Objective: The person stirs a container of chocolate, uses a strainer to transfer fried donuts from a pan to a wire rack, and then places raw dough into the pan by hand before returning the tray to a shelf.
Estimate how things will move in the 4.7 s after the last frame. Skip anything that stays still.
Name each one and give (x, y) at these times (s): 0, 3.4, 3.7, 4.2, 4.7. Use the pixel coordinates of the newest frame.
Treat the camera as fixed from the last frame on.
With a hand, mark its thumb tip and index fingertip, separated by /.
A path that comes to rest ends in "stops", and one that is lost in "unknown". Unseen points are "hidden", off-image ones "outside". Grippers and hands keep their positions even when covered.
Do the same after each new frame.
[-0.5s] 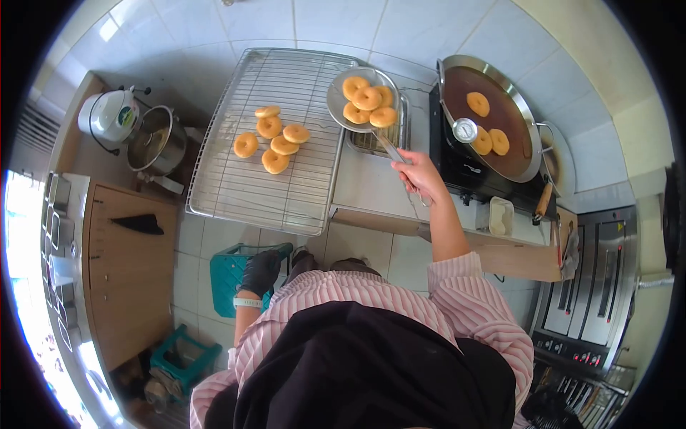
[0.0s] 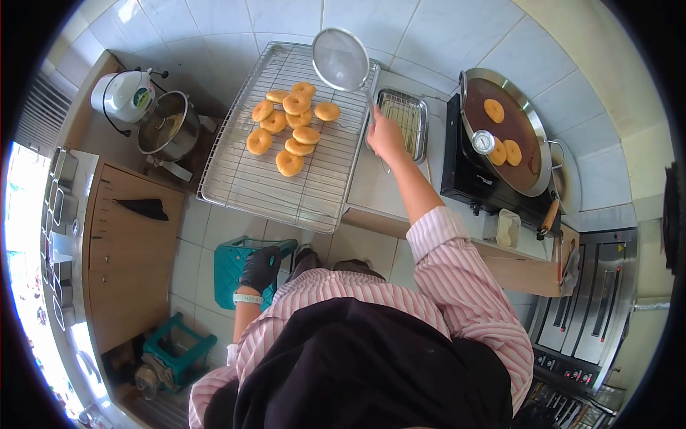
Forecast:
metal mesh strainer: (342, 62) (533, 137) (486, 76) (409, 98) (409, 120)
golden fried donut: (494, 110) (534, 123) (480, 56) (401, 85) (405, 101)
golden fried donut: (496, 151) (521, 128) (471, 71) (394, 104) (397, 118)
golden fried donut: (512, 152) (537, 143) (500, 86) (419, 105) (420, 121)
right hand: (372, 126)/(378, 108) (543, 191)/(540, 182) (523, 164)/(514, 148) (421, 169)/(423, 159) (421, 177)/(422, 167)

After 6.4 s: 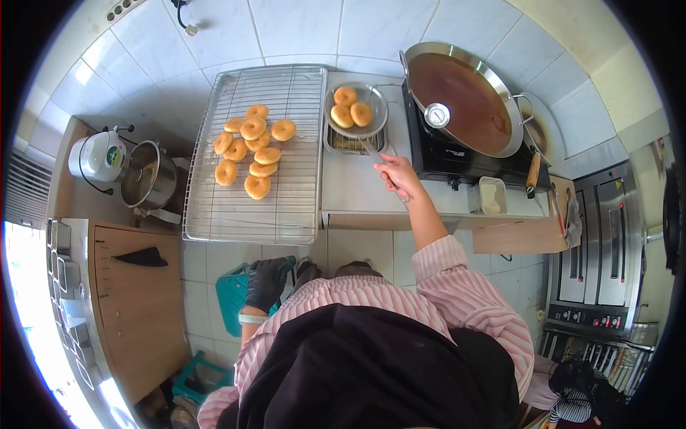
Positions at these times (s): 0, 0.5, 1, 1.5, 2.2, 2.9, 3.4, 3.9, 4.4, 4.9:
metal mesh strainer: (357, 110) (358, 106) (354, 107) (356, 108) (309, 88) (323, 64) (355, 107) stops
golden fried donut: (235, 125) (235, 125) (235, 125) (235, 125) (235, 125) (235, 125) (205, 117) (222, 112) stops
golden fried donut: (253, 128) (253, 128) (253, 128) (253, 128) (253, 128) (253, 128) (253, 128) (253, 128) (255, 129) (243, 113)
golden fried donut: (345, 97) (347, 87) (343, 95) (343, 88) (303, 87) (267, 94) stops
golden fried donut: (342, 116) (343, 109) (339, 112) (344, 116) (310, 105) (272, 117) stops
golden fried donut: (361, 114) (367, 107) (364, 111) (368, 109) (327, 86) (295, 99) stops
golden fried donut: (257, 112) (257, 112) (257, 112) (257, 112) (257, 112) (257, 112) (257, 112) (231, 131) (217, 133) (217, 133)
left hand: (285, 270)/(284, 262) (283, 272)/(282, 263) (284, 271)/(284, 263) (284, 272)/(283, 264) (272, 275)/(272, 267) (189, 176)/(176, 167) (206, 114)/(204, 115) (229, 128)/(223, 126) (252, 135)/(252, 113) (274, 120)/(269, 112)
right hand: (376, 165)/(381, 153) (378, 169)/(382, 157) (376, 167)/(380, 155) (373, 170)/(377, 158) (343, 136)/(348, 121) (334, 135)/(348, 120) (355, 171)/(369, 163) stops

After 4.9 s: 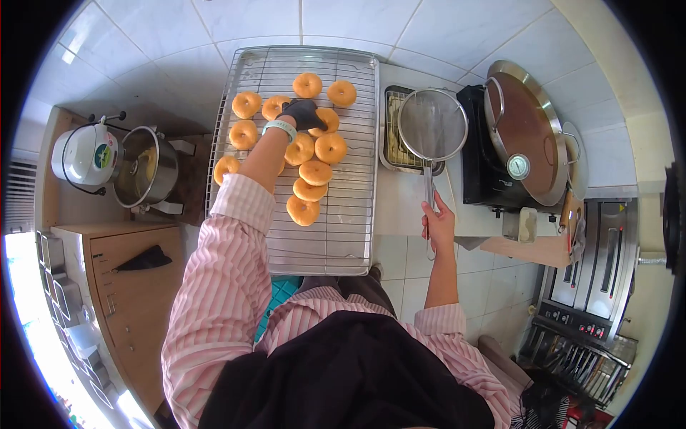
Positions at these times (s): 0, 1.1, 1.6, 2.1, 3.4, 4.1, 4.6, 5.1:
metal mesh strainer: (432, 125) (445, 132) (440, 135) (440, 136) (433, 141) stops
golden fried donut: (325, 120) (313, 111) stops
golden fried donut: (330, 148) (332, 149) (357, 137) stops
golden fried donut: (315, 172) (315, 172) (315, 172) (322, 172) (333, 154) stops
golden fried donut: (258, 191) (258, 191) (258, 191) (258, 191) (258, 191) (258, 191) (257, 192) (268, 202)
golden fried donut: (302, 209) (302, 209) (302, 209) (302, 209) (304, 212) (311, 189) stops
left hand: (323, 126)/(313, 111) (334, 153)/(344, 133) (299, 151)/(294, 129) (329, 179)/(313, 148) (310, 213)/(292, 190) (287, 169)/(270, 141) (275, 203)/(247, 174) (243, 190)/(214, 179)

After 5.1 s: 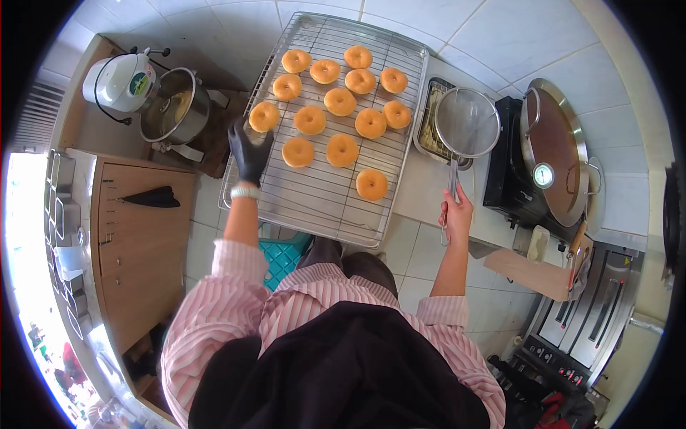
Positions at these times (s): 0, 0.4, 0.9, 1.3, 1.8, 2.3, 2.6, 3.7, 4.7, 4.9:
metal mesh strainer: (467, 123) (464, 114) (425, 73) (423, 57) stops
left hand: (276, 135)/(251, 117) (281, 126)/(264, 101) (311, 124)/(299, 100) (510, 267)/(522, 246) (496, 416)/(505, 413) outside outside outside outside outside
right hand: (445, 191)/(455, 183) (448, 180)/(457, 171) (462, 182)/(468, 176) (425, 338)/(414, 341) (388, 418)/(383, 415) outside unknown

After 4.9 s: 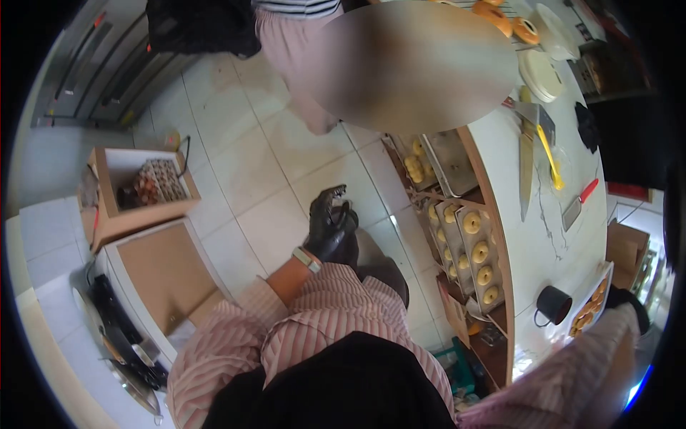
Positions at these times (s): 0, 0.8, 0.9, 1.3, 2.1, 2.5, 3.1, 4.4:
metal baking tray of raw dough: (416, 163) (416, 163) (419, 164) (409, 154) (358, 173) (267, 268) (209, 395) (235, 395)
raw dough ring: hidden hidden hidden hidden hidden (295, 182) (154, 346) (179, 377)
raw dough ring: hidden hidden hidden hidden hidden (318, 199) (163, 338) (186, 391)
raw dough ring: hidden hidden hidden hidden hidden (347, 207) (175, 318) (195, 398)
raw dough ring: hidden hidden hidden hidden (440, 166) (376, 218) (193, 298) (205, 408)
left hand: (346, 206)/(343, 190) (399, 159)/(398, 159) (402, 159)/(402, 158) (394, 160)/(394, 163) (310, 209)/(312, 210) (263, 304)/(267, 303) (287, 410)/(291, 404) (308, 401)/(310, 393)

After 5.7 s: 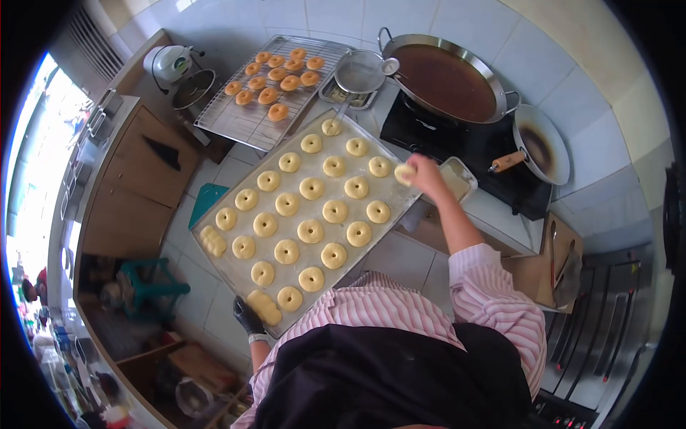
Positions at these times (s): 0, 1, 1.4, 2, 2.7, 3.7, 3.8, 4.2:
raw dough ring: (405, 173) (413, 86) stops
raw dough ring: (379, 166) (377, 167) (415, 115) (448, 98) stops
raw dough ring: (357, 146) (357, 146) (357, 146) (353, 143) (367, 123) (446, 77) stops
right hand: (405, 176)/(411, 165) (373, 175)/(380, 160) (413, 120)/(420, 109) (353, 146)/(358, 131) (368, 127)/(373, 114) (318, 127)/(332, 114) (318, 128)/(331, 119) (323, 124)/(330, 113)

